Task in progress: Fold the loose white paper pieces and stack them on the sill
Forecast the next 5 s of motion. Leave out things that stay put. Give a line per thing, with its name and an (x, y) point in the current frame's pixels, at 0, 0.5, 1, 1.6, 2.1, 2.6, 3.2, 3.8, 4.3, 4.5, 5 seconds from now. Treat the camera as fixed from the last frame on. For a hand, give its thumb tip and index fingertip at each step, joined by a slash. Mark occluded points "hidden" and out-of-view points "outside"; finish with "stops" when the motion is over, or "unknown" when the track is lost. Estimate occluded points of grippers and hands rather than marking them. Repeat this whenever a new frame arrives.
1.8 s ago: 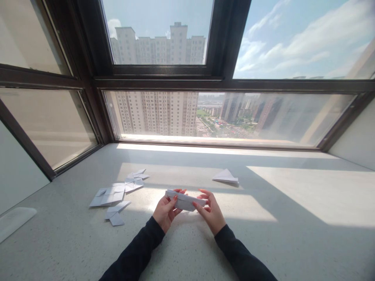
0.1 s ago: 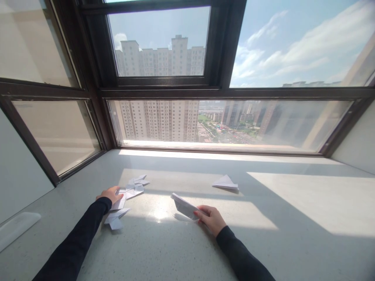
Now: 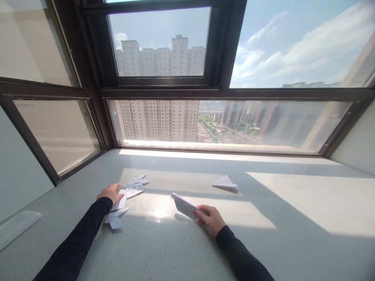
long folded white paper bundle: (185, 207) (183, 210) (179, 217) (181, 214) (185, 215) (183, 214) (188, 214) (229, 200) (229, 195) stops
long folded white paper: (122, 193) (112, 192) (170, 192) hidden hidden hidden hidden hidden hidden hidden hidden
left hand: (122, 195)/(121, 189) (117, 186)/(115, 188) (163, 192)/(165, 193) (171, 212)/(177, 213) (177, 214)/(178, 216) (175, 212)/(175, 214) (176, 215)/(176, 219) (174, 214)/(179, 214) (173, 216)/(176, 220) stops
right hand: (195, 212)/(193, 216) (195, 214)/(193, 217) (192, 218)/(191, 222) (193, 215)/(192, 219) (193, 214)/(190, 207) (193, 213)/(190, 214) (194, 211)/(193, 204) (239, 198)/(240, 200) (238, 194)/(239, 195) (238, 194)/(239, 193) (240, 189)/(243, 185)

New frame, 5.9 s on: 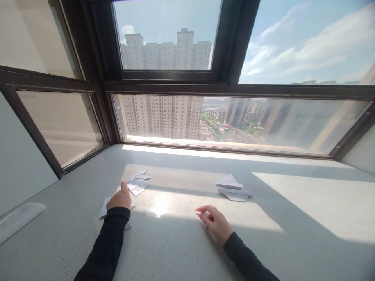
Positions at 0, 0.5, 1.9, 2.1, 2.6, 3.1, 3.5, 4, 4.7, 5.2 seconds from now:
square folded white paper: (146, 203) (185, 207) (204, 199) (209, 197) (194, 208) (197, 218) (201, 210) (194, 218) stops
square folded white paper: (105, 208) (177, 203) (183, 205) (185, 220) (181, 223) (180, 217) (183, 214) (184, 211) hidden hidden
left hand: (126, 192)/(124, 182) (175, 196)/(176, 189) (175, 207)/(179, 212) (172, 221)/(181, 224) (182, 217)/(176, 202) (180, 216)/(176, 216) (188, 212)/(181, 204) (189, 220)/(182, 202) (182, 203)/(191, 206) (193, 215)/(194, 207)
right hand: (200, 215)/(197, 214) (195, 213)/(190, 212) (216, 201)/(215, 199) (217, 203)/(216, 198) (203, 211)/(205, 197) (200, 215)/(199, 200) (204, 210)/(209, 191) (196, 219)/(198, 207) stops

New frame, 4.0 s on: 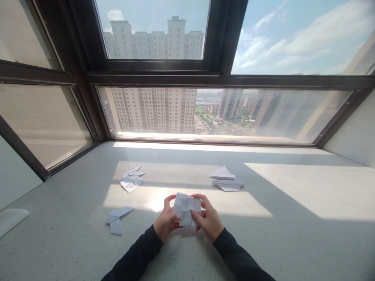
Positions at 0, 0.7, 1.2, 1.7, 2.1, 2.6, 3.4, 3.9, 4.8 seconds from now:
square folded white paper: (131, 183) (131, 183) (131, 183) (131, 183) (127, 183) (162, 195) (166, 200) (183, 200) hidden
left hand: (184, 213)/(176, 196) (176, 197)/(186, 200) (187, 209)/(189, 201) (186, 208)/(189, 203) (150, 190)/(150, 180) (161, 197)/(159, 192) (162, 200)/(161, 182) (179, 205)/(181, 197) (183, 209)/(186, 195)
right hand: (190, 212)/(193, 200) (189, 211)/(193, 198) (188, 211)/(193, 201) (191, 208)/(191, 204) (190, 207)/(193, 212) (192, 205)/(194, 210) (194, 203)/(195, 207) (191, 207)/(195, 212) (191, 207)/(194, 197)

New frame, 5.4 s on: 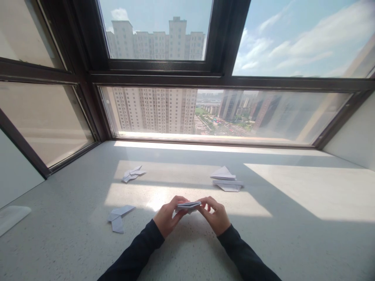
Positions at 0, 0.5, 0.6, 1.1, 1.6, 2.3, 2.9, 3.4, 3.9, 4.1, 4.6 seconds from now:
square folded white paper: (189, 206) (201, 211) (216, 206) (237, 202) stops
white paper butterfly: (119, 218) (119, 218) (119, 218) (119, 218) (119, 218) (125, 212) (185, 213) (184, 213) (185, 210) (191, 202) (189, 205)
white paper butterfly: (134, 174) (134, 174) (134, 174) (134, 174) (134, 174) (134, 174) (134, 174) (157, 187) (174, 193) (173, 193) (177, 198)
left hand: (186, 212)/(189, 204) (187, 209)/(186, 200) (187, 209)/(185, 201) (187, 212)/(189, 205) (186, 210)/(189, 205) (122, 218)/(122, 206) (162, 187)/(160, 185) (152, 193)/(158, 186) (175, 198)/(169, 200) (173, 196)/(168, 197) (175, 198)/(172, 190)
right hand: (196, 205)/(195, 206) (204, 203)/(207, 208) (217, 201)/(224, 208) (241, 198)/(244, 202) (242, 197)/(244, 196) (223, 188)/(222, 191) (184, 215)/(183, 208) (182, 215)/(182, 212) (190, 208)/(186, 208) (195, 204)/(194, 205) (193, 207)/(191, 208)

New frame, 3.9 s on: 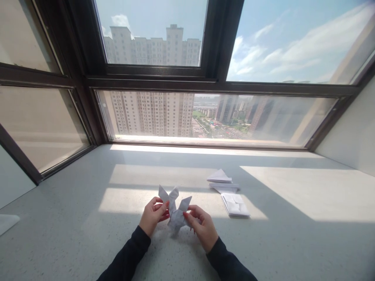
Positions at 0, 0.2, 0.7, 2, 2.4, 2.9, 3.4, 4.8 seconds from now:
white paper butterfly: (180, 215) (186, 206) (184, 209) (178, 220) (187, 208) (187, 210) (181, 218) (180, 213)
white paper butterfly: (168, 197) (167, 198) (172, 203) (161, 193) (176, 208) (178, 214) hidden hidden
left hand: (170, 202)/(165, 205) (169, 201)/(163, 202) (171, 203)/(168, 194) (162, 198)/(159, 190) (180, 216)/(181, 207) (183, 225)/(187, 215) (182, 228)/(188, 215) (180, 219)/(182, 215)
right hand: (185, 213)/(182, 213) (191, 209)/(190, 209) (189, 211)/(187, 212) (178, 230)/(182, 221) (185, 214)/(186, 218) (186, 216)/(189, 214) (183, 223)/(189, 229) (186, 214)/(188, 218)

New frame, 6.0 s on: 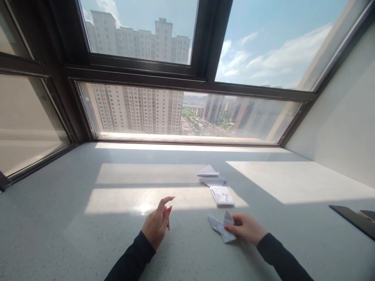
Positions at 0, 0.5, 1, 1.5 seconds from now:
white paper butterfly: (223, 226) (231, 220) stops
left hand: (170, 210)/(173, 200) (174, 216)/(176, 205) (175, 218)/(178, 208) (175, 219)/(178, 214)
right hand: (224, 227)/(226, 231) (233, 220)/(239, 223) (236, 220)/(240, 213) (201, 216)/(199, 212)

